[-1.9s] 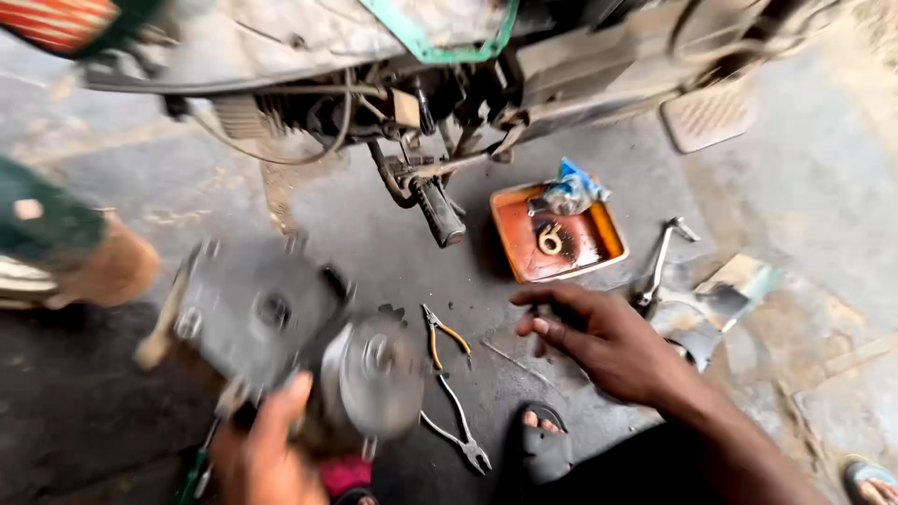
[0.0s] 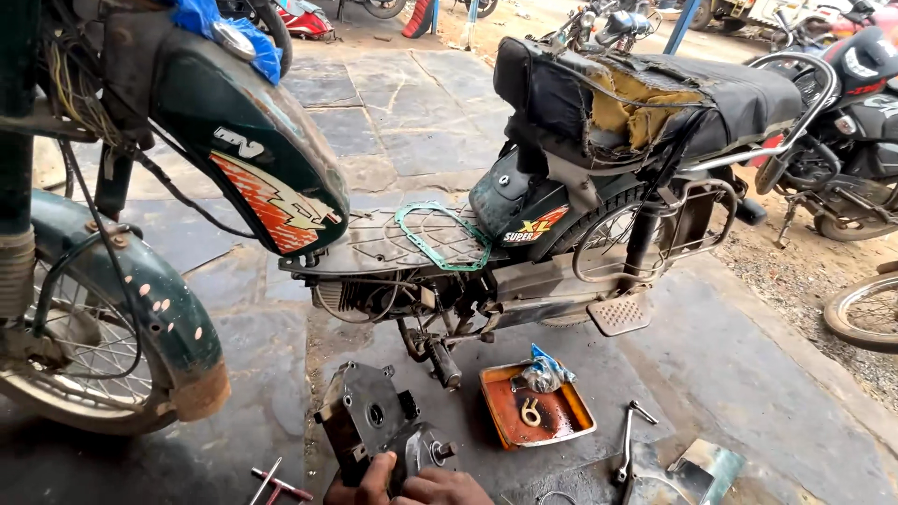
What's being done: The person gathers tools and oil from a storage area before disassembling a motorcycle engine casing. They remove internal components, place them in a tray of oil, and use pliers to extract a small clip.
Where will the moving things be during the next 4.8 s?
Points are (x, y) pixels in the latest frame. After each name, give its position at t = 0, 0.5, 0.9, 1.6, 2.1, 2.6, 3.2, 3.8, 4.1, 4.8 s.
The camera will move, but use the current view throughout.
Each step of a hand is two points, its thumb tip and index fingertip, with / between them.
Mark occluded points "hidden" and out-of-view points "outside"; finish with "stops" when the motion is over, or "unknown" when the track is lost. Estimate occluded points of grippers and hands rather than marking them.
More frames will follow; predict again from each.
dark metal engine casing cover: hidden (364, 422) (366, 426) (362, 431) (360, 431) (360, 431) (358, 433) (355, 438) (360, 435) (367, 431)
small white squeeze tube: hidden (390, 488) (393, 493) (393, 502) outside outside (390, 502) (395, 503) (396, 503) outside
right hand: outside/(409, 503) outside/(401, 491) outside/(401, 474) (420, 497)/(406, 475) outside/(401, 502) outside/(401, 504) outside/(390, 486) outside/(414, 467) outside/(409, 479) outside/(422, 463)

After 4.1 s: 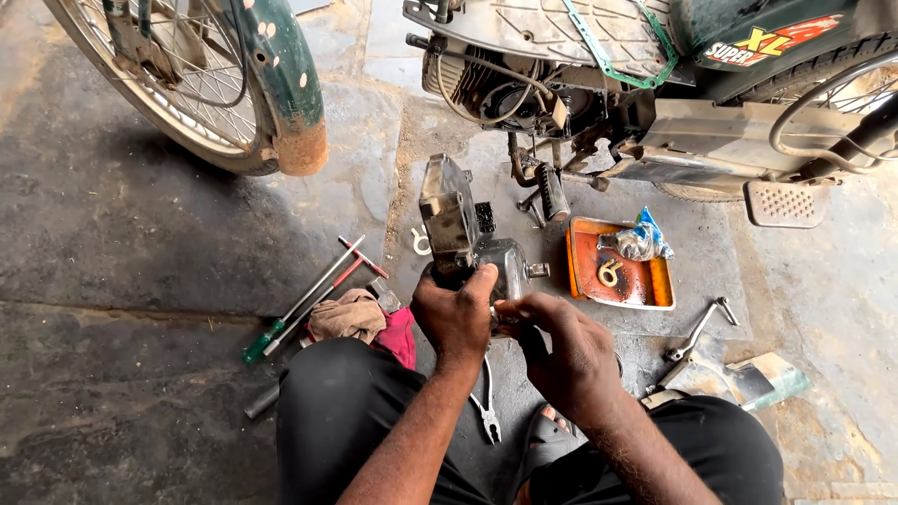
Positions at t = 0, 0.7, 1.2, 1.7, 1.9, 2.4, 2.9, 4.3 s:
dark metal engine casing cover: (466, 236) (474, 234) (479, 235) (474, 237) (471, 249) (469, 253) (468, 249) (499, 255)
small white squeeze tube: (495, 313) (503, 318) (508, 323) (511, 352) (518, 448) (486, 454) stops
left hand: (485, 267)/(479, 277) (495, 272)/(480, 279) (501, 277)/(487, 283) (488, 274)/(481, 275) (451, 275)/(452, 252) (432, 278)/(454, 263) (434, 275)/(457, 262) (500, 374)/(468, 295)
right hand: (509, 327)/(519, 297) (505, 324)/(527, 285) (510, 330)/(532, 281) (523, 358)/(523, 306) (572, 399)/(558, 313) (527, 361)/(540, 272) (502, 379)/(528, 264) (708, 234)/(577, 246)

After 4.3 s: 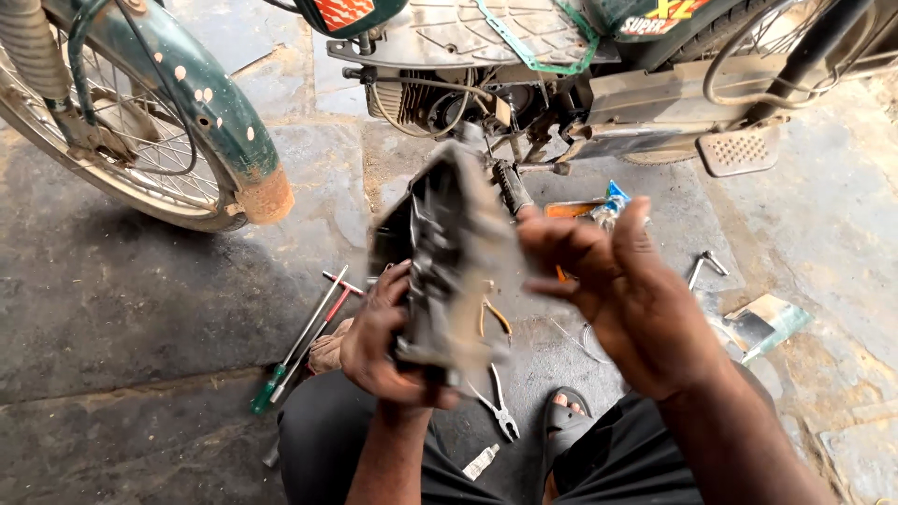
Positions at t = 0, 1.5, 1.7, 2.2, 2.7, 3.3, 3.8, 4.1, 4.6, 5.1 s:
dark metal engine casing cover: (442, 267) (311, 279) (332, 267) (330, 255) (396, 231) (413, 235) (414, 233) (414, 237) (400, 243) (401, 241)
small white squeeze tube: (481, 462) (481, 490) (481, 447) (478, 280) (425, 309) (438, 321) (439, 321) (443, 326) (435, 333) (439, 323)
left hand: (461, 380)/(423, 310) (271, 343)/(294, 306) (300, 324)/(305, 283) (311, 304)/(300, 266) (389, 269)/(387, 249) (408, 266)/(400, 248) (412, 267)/(409, 253) (410, 270)/(407, 262) (401, 272)/(400, 276) (400, 271)/(397, 270)
right hand: (624, 208)/(515, 242) (472, 469)/(464, 453) (475, 434)/(466, 423) (498, 291)/(499, 290) (445, 314)/(459, 302) (462, 335)/(435, 318) (452, 334)/(442, 306) (461, 346)/(460, 305) (446, 371)/(445, 332) (445, 364)/(441, 323)

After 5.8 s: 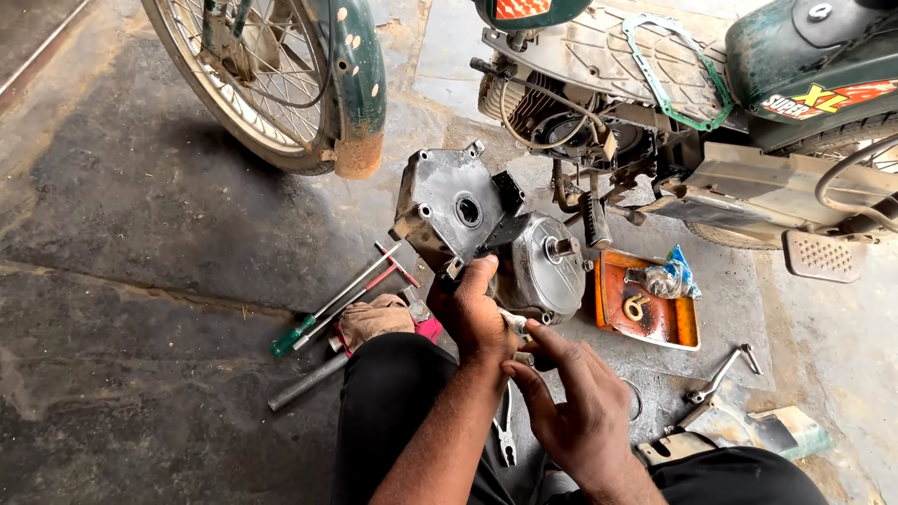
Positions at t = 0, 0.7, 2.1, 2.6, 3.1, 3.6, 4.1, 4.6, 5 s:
dark metal engine casing cover: (491, 231) (486, 229) hidden hidden hidden (562, 292) (581, 299) (592, 311) (592, 313)
small white squeeze tube: (514, 321) (519, 323) hidden hidden hidden (526, 431) (526, 431) (526, 431) hidden
left hand: (486, 260)/(473, 250) (483, 257)/(467, 243) (603, 292)/(612, 272) unknown
right hand: (508, 369)/(535, 321) (514, 397)/(532, 346) unknown

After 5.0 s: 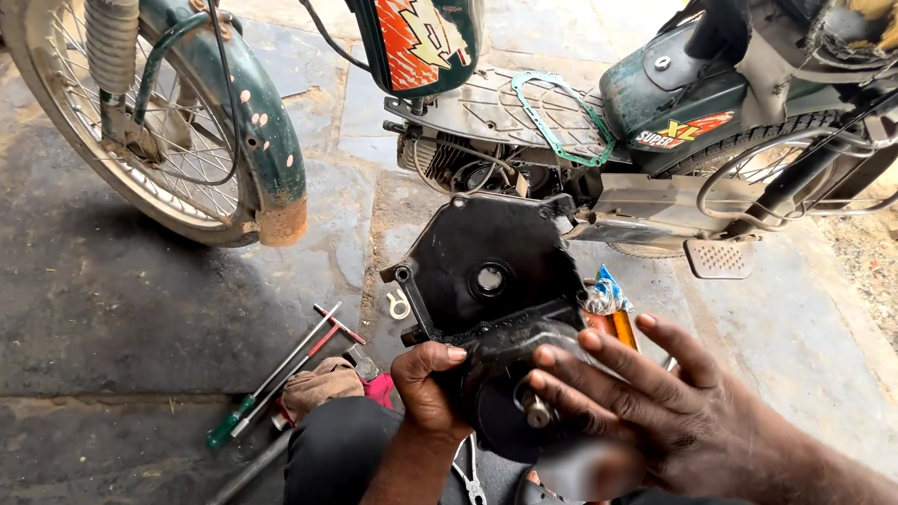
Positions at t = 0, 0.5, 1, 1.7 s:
dark metal engine casing cover: (498, 320) (450, 288) (461, 312) (418, 308)
left hand: (449, 351)/(499, 333) (439, 353)/(447, 317) (491, 373)/(432, 350) (440, 376)/(383, 356)
right hand: (586, 480)/(537, 388) (506, 435)/(530, 328) (616, 375)/(521, 345) (481, 406)/(511, 315)

